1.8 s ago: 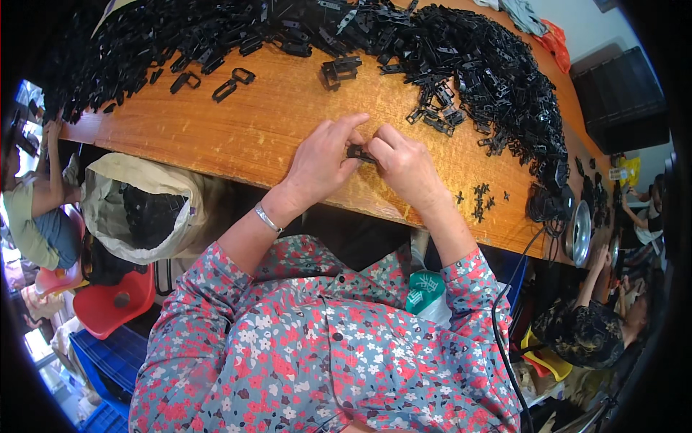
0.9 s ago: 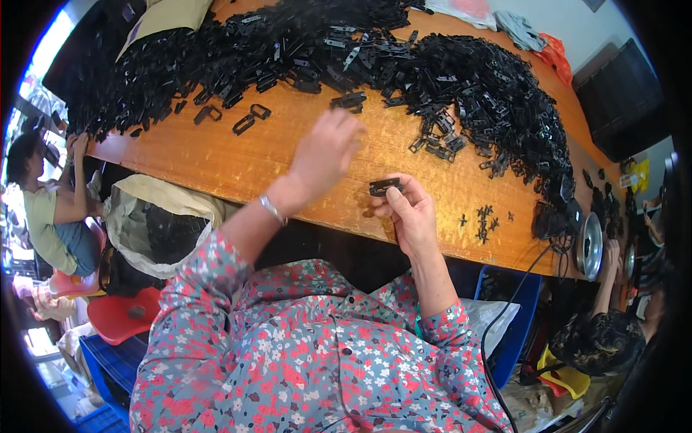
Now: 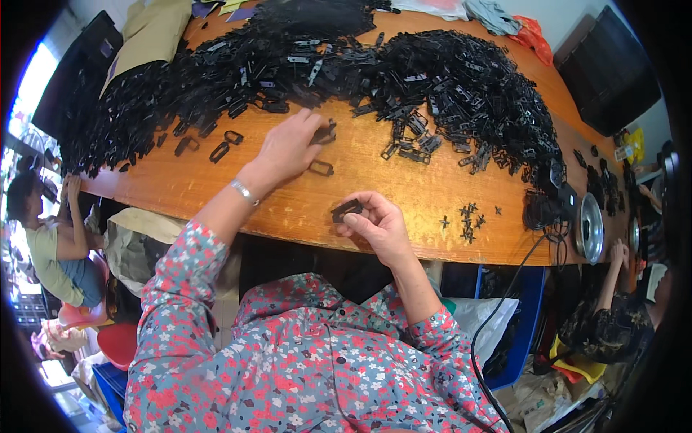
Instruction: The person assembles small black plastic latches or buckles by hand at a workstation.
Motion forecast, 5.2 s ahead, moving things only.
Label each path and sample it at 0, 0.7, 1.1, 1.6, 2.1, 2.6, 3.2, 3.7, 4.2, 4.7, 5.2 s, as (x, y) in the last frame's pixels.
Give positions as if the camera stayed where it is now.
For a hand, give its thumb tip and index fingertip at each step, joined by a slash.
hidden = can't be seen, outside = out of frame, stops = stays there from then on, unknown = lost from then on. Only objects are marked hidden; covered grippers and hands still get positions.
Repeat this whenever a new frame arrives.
black plastic latch body: (347, 210) (354, 211) (360, 208) (341, 232) (333, 214) (329, 220) (327, 250) (301, 247) hidden hidden hidden
black plastic latch lever: hidden (373, 116) (344, 176) (322, 213) (324, 201) (323, 211) hidden hidden hidden hidden hidden
small dark latch insert: hidden hidden hidden hidden hidden hidden hidden hidden (406, 163) (406, 160) (374, 191)
left hand: (316, 141)/(322, 127) (364, 121)/(359, 112) (358, 190)/(348, 183) (325, 211)/(324, 197) (321, 216)/(328, 190) (329, 227)/(327, 201) (312, 200)/(360, 217) (269, 187)/(301, 196) (174, 227)/(188, 228) (179, 209)/(179, 212) (366, 180)/(370, 165)
right hand: (347, 216)/(346, 202) (352, 211)/(346, 204) (359, 210)/(355, 194) (342, 236)/(337, 222) (329, 230)/(335, 215) (327, 228)/(337, 214) (316, 248)/(313, 244) (305, 250)/(298, 247) (286, 242)/(279, 228) (419, 167)/(424, 160) (391, 197)/(395, 188)

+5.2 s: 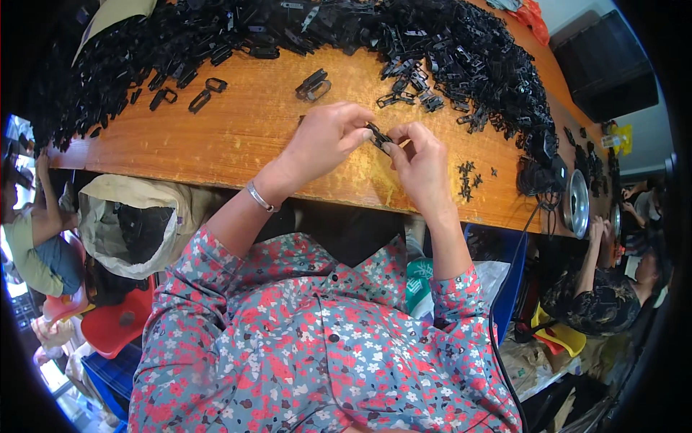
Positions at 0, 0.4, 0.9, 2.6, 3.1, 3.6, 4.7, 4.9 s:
black rectangular plastic frame: (302, 120) (302, 120) (302, 120) (347, 154) (353, 157) (355, 160) (341, 158) (332, 172)
small dark latch insert: (378, 137) (375, 154) (349, 158) hidden hidden hidden hidden hidden
black plastic latch lever: hidden hidden hidden hidden hidden hidden (330, 144) (319, 158)
left hand: (364, 128)/(369, 112) (360, 147)/(365, 143) (342, 156)/(345, 143) (343, 152)/(335, 141) (300, 62)/(303, 52) (281, 89)/(295, 69) (313, 149)/(321, 139) (316, 170)/(329, 149)
right hand: (389, 148)/(394, 139) (388, 152)/(384, 142) (399, 155)/(387, 127) (358, 157)/(365, 155) (366, 151)/(348, 156) (365, 155)/(348, 158) (354, 151)/(338, 146) (347, 164)/(329, 162)

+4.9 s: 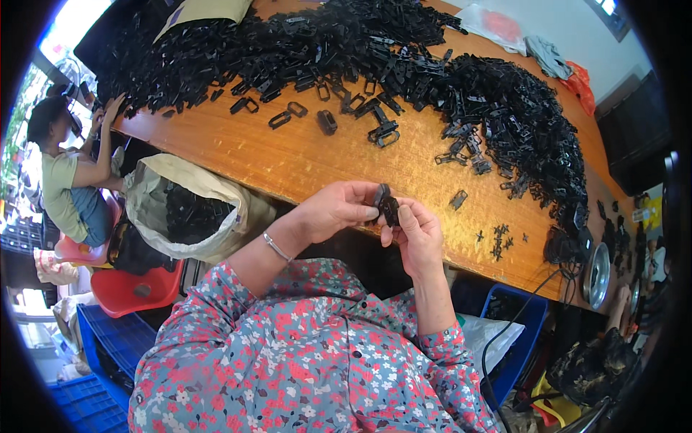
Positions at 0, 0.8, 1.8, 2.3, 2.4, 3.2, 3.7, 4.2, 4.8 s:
black rectangular plastic frame: (390, 211) (376, 208) (360, 220) (351, 223) (351, 223) hidden hidden hidden hidden
small dark latch insert: (458, 199) (458, 199) (458, 199) (458, 199) (458, 199) (456, 202) (425, 203) (397, 208) (394, 212)
black plastic latch lever: (381, 197) (368, 189) (350, 213) hidden hidden hidden hidden hidden hidden
black rectangular plastic frame: (329, 121) (329, 121) (329, 121) (329, 121) (329, 121) (329, 121) (329, 127) (344, 128) (339, 138)
left hand: (377, 207)/(390, 191) (366, 202)/(375, 187) (358, 173)/(380, 176) (349, 166)/(372, 178) (338, 160)/(359, 172) (169, 197)/(170, 202) (318, 127)/(330, 117) (322, 127)/(326, 122) (339, 145)/(336, 136)
right hand: (404, 208)/(388, 203) (377, 215)/(382, 200) (355, 231)/(358, 220) (343, 228)/(339, 224) (344, 232)/(339, 224) (468, 206)/(459, 193) (427, 210)/(426, 194) (403, 212)/(403, 203) (402, 214)/(405, 210)

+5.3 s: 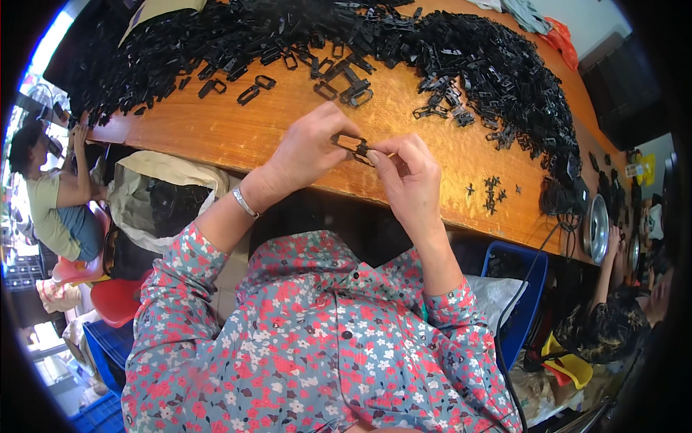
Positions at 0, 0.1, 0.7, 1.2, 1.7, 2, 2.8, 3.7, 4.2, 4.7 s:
small dark latch insert: (364, 153) (368, 152) (393, 160) (386, 157) hidden hidden hidden hidden hidden hidden
black rectangular plastic frame: (348, 143) (354, 147) (380, 167) (368, 154) (372, 156) (377, 167) (378, 177) (367, 154) (369, 160) (366, 164)
black plastic latch lever: hidden hidden hidden hidden hidden hidden hidden (353, 131) (363, 145) (364, 155)
left hand: (347, 150)/(353, 131) (352, 157)/(360, 137) (373, 160)/(376, 154) (361, 155)/(368, 149) (369, 169)/(374, 144) (369, 169)/(382, 154) (336, 72)/(339, 65) (352, 141)/(360, 118) (369, 164)/(371, 129) (364, 169)/(371, 140)
right hand: (375, 154)/(380, 151) (377, 155)/(382, 151) (395, 160)/(395, 156) (389, 158)/(390, 157) (376, 159)/(382, 159) (375, 173)/(372, 169) (379, 177)/(372, 174) (366, 161)/(368, 149) (363, 171)/(376, 160) (354, 173)/(359, 159)

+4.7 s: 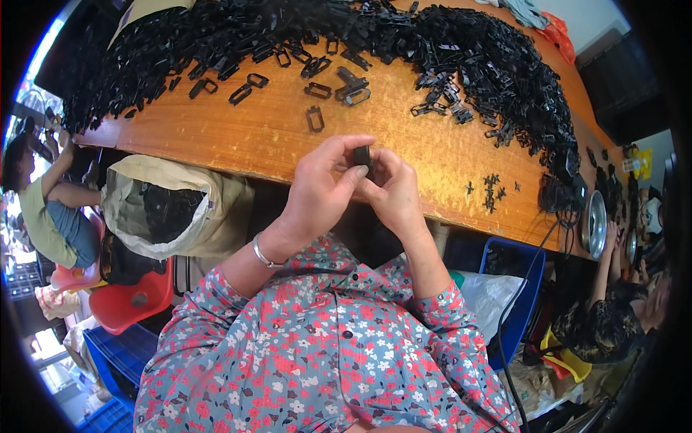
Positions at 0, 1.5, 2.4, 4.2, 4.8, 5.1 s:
black rectangular plastic frame: (363, 163) (294, 198) hidden hidden hidden hidden
black rectangular plastic frame: (315, 119) (315, 119) (334, 141) (363, 162) (390, 177) (393, 176)
interlocked black plastic frames: (353, 92) (353, 92) (353, 92) (353, 92) (353, 92) (358, 108)
left hand: (362, 169)/(369, 140) (272, 143)/(291, 150) (327, 137)/(336, 129) (362, 168)/(371, 147) (356, 100)/(361, 86) (356, 91)/(363, 86)
right hand: (351, 173)/(356, 158) (298, 201)/(293, 201) (340, 142)/(346, 140) (368, 167)/(371, 160) (399, 167)/(384, 171) (404, 169)/(388, 171)

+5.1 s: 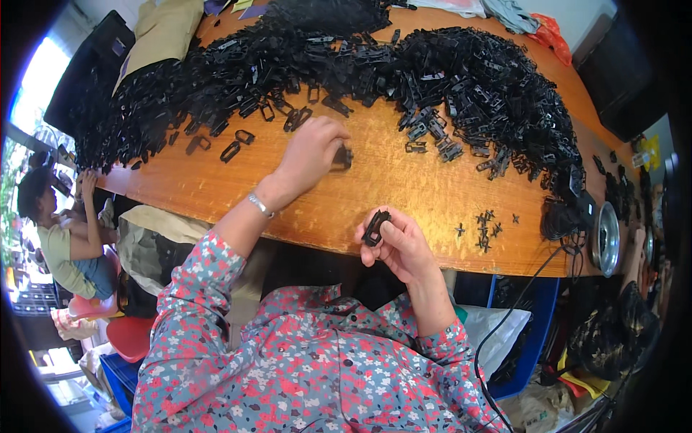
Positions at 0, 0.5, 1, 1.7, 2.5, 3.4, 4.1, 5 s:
black rectangular plastic frame: (375, 228) (379, 232) (371, 226) (333, 219) (328, 229) (289, 248) hidden hidden
black plastic latch lever: hidden hidden (338, 174) (326, 214) (326, 210) (296, 236) hidden hidden
interlocked black plastic frames: (341, 159) (334, 170) (334, 170) (334, 170) (334, 170) (334, 170) (336, 170) (350, 187)
left hand: (338, 141)/(344, 135) (324, 109)/(330, 103) (337, 181)/(344, 166) (317, 211)/(326, 187) (327, 220)/(330, 199) (280, 185)/(306, 192) (150, 241)/(154, 244) (347, 196)/(356, 185)
right hand: (384, 222)/(370, 224) (379, 230)/(366, 234) (378, 223)/(364, 218) (335, 225)/(344, 215) (330, 227)/(334, 215) (304, 253)/(302, 251) (347, 174)/(355, 164) (356, 206)/(360, 200)

